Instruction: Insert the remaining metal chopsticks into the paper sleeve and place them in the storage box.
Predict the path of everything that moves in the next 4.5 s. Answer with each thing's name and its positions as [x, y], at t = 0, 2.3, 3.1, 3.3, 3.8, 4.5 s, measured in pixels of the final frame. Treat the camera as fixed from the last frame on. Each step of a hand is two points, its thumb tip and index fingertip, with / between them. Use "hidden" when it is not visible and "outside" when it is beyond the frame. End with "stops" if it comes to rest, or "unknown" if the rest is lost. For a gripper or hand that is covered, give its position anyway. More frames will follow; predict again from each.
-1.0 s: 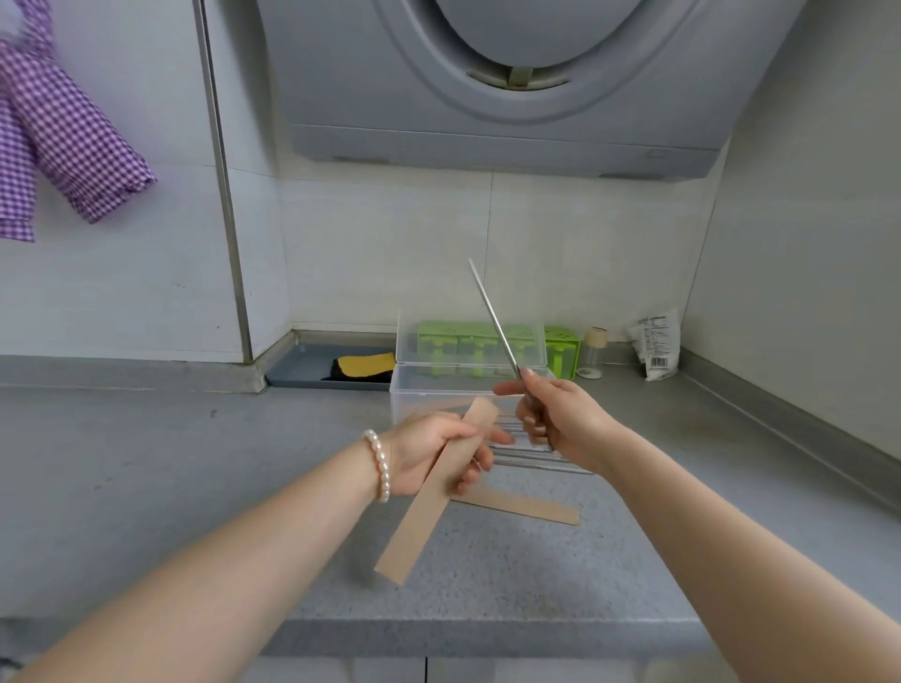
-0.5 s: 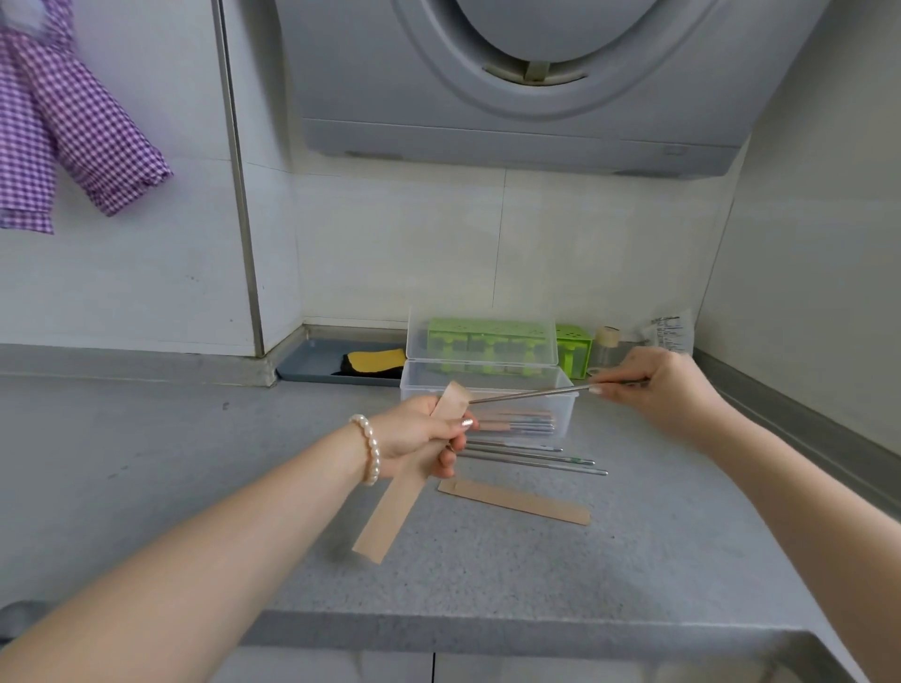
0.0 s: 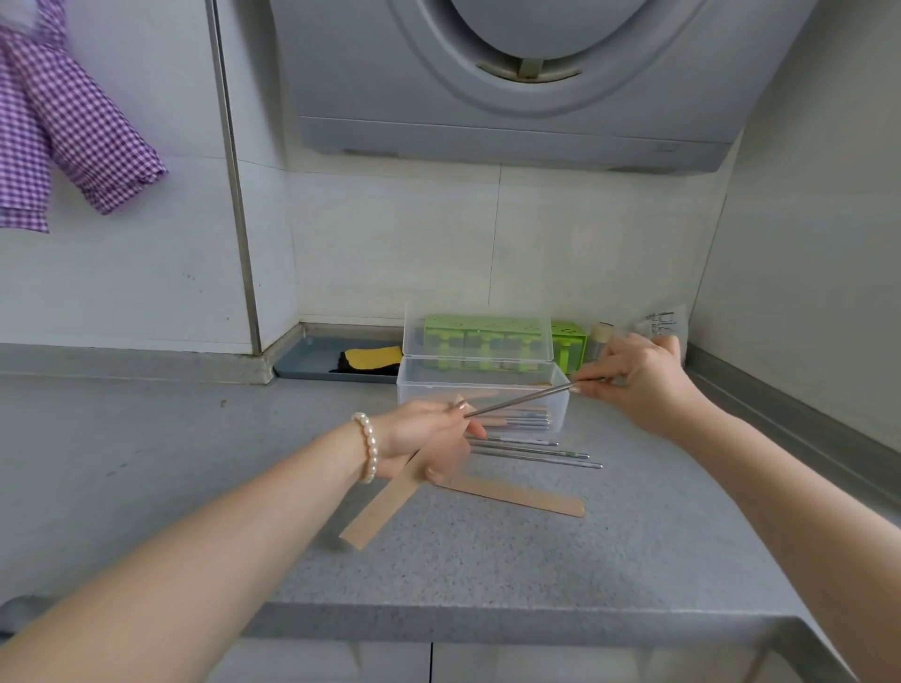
brown paper sleeve: [404, 486] [415, 489] [405, 480] [413, 480] [420, 475] [413, 462]
metal chopstick: [543, 393] [461, 452] [461, 451] [472, 449] [480, 444] [471, 428]
metal chopstick: [529, 459] [529, 459] [533, 416] [509, 433] [497, 439] [475, 423]
left hand: [468, 410]/[483, 440] [468, 455]/[463, 456] [461, 463]/[462, 454] [473, 463]/[476, 457] [483, 459]/[480, 455] [470, 437]/[474, 436]
right hand: [574, 386]/[574, 379] [547, 435]/[548, 438] [597, 395]/[597, 382] [572, 404]/[566, 390] [516, 338]/[491, 373] [525, 359]/[516, 373]

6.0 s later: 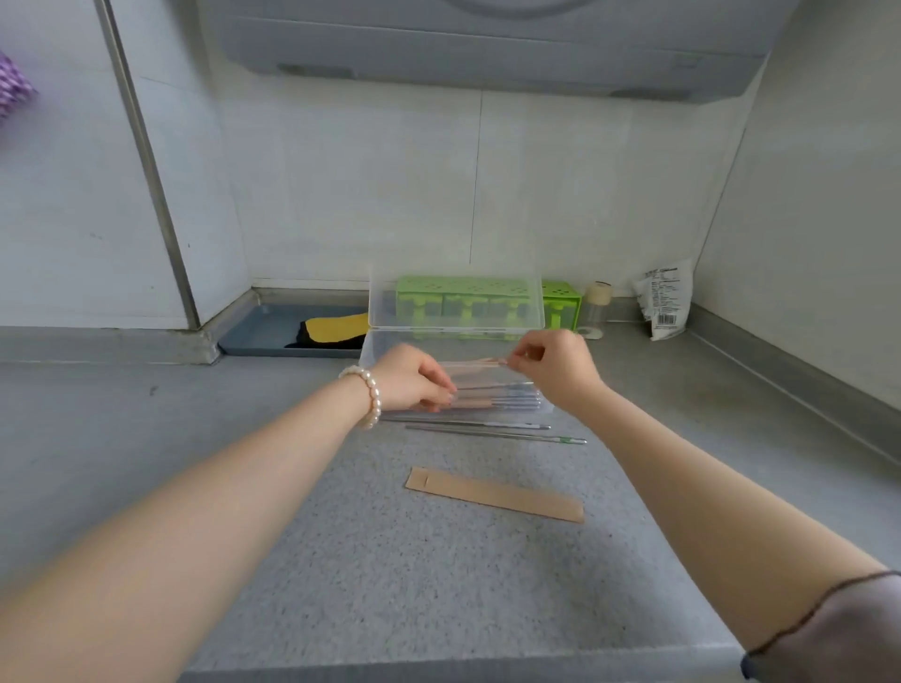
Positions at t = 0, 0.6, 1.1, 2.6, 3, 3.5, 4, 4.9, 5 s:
brown paper sleeve: [494, 496] [497, 495] [490, 459] [399, 414] [405, 447] [380, 492] [372, 500] [365, 511] [361, 511]
metal chopstick: [497, 434] [490, 433] [493, 385] [485, 354] [524, 364] [528, 379] [534, 373] [536, 384] [528, 391]
left hand: [452, 397]/[455, 395] [449, 491]/[444, 468] [446, 454]/[443, 447] [415, 385]/[425, 378] [421, 408]/[428, 378] [434, 411]/[445, 423] [442, 438]/[439, 438] [445, 392]/[453, 453] [447, 395]/[456, 464]
right hand: [507, 354]/[514, 361] [513, 434]/[515, 428] [500, 436]/[516, 428] [511, 361]/[506, 368] [552, 357]/[552, 354] [545, 365]/[547, 363] [557, 351]/[556, 347] [546, 364]/[547, 355] [538, 370]/[537, 361]

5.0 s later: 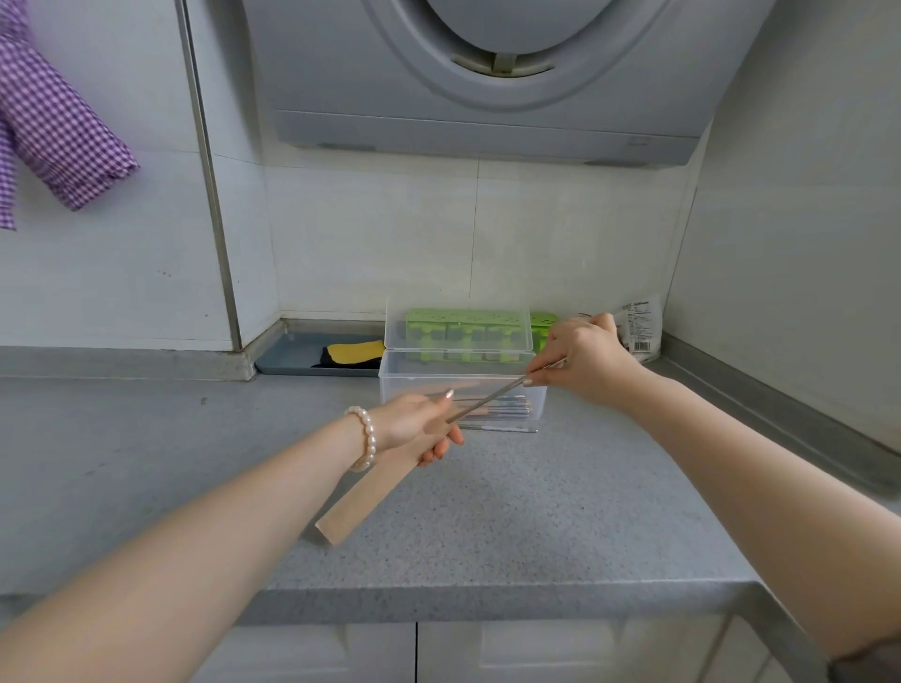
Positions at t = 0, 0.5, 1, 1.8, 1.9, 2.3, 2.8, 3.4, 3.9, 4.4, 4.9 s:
brown paper sleeve: [387, 473] [395, 487] [403, 489] [394, 464] [393, 463] [395, 464] [385, 447] [381, 443] [393, 448] [400, 445] [410, 445]
metal chopstick: [512, 384] [477, 424] [485, 410] [431, 421] [432, 424] [439, 429] [439, 413] [435, 416] [453, 417] [450, 424] [457, 416]
metal chopstick: [476, 428] [476, 428] [476, 428] [476, 428] [476, 428] [473, 410] [497, 365] [503, 377] [469, 405] [452, 416] [458, 404]
left hand: [452, 389]/[458, 443] [465, 420]/[469, 455] [465, 414]/[474, 452] [448, 411]/[442, 418] [446, 423]/[444, 420] [448, 439]/[446, 434] [440, 426]/[441, 423] [446, 426]/[444, 423] [459, 426]/[458, 426] [458, 430]/[458, 429] [468, 417]/[471, 419]
right hand: [520, 371]/[520, 365] [484, 410]/[489, 405] [534, 349]/[531, 356] [509, 421]/[510, 422] [505, 422]/[506, 423] [505, 421]/[507, 421] [574, 359]/[573, 355] [572, 354]/[572, 350] [500, 337]/[476, 352] [479, 347]/[449, 370] [504, 361]/[487, 378]

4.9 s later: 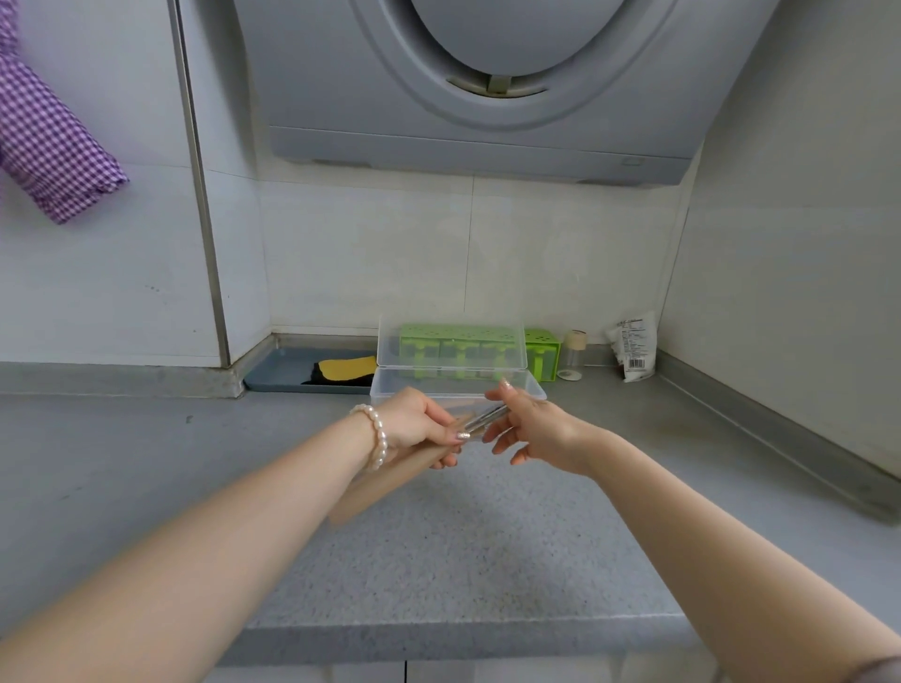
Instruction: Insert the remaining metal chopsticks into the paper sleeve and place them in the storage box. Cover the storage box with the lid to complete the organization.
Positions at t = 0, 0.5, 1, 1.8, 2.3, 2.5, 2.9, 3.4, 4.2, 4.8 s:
brown paper sleeve: [401, 470] [478, 390] [474, 375] [430, 450] [421, 463] stops
metal chopstick: [450, 439] [510, 390] [508, 382] [448, 446] hidden hidden hidden hidden hidden hidden
metal chopstick: [450, 435] [509, 380] [504, 368] [446, 442] hidden hidden hidden hidden hidden hidden
clear plastic storage box with hinged lid: [456, 404] [456, 404] [452, 402] [432, 453] [435, 448] [436, 444] [447, 440] [449, 447] [446, 449] [443, 429]
left hand: [461, 441]/[465, 443] [431, 373]/[435, 387] [428, 392]/[435, 397] [403, 422]/[398, 431] [363, 361]/[337, 362] [326, 345]/[357, 367] [317, 340]/[358, 368] [360, 417]/[370, 379] [395, 422]/[410, 411] [405, 447]/[407, 413]
right hand: [498, 383]/[481, 400] [576, 369]/[575, 373] [570, 367]/[571, 373] [485, 411]/[498, 419] [520, 378]/[530, 384] [523, 369]/[526, 386] [552, 363]/[526, 385] [522, 411]/[525, 396] [511, 427]/[499, 409] [487, 437]/[495, 410]

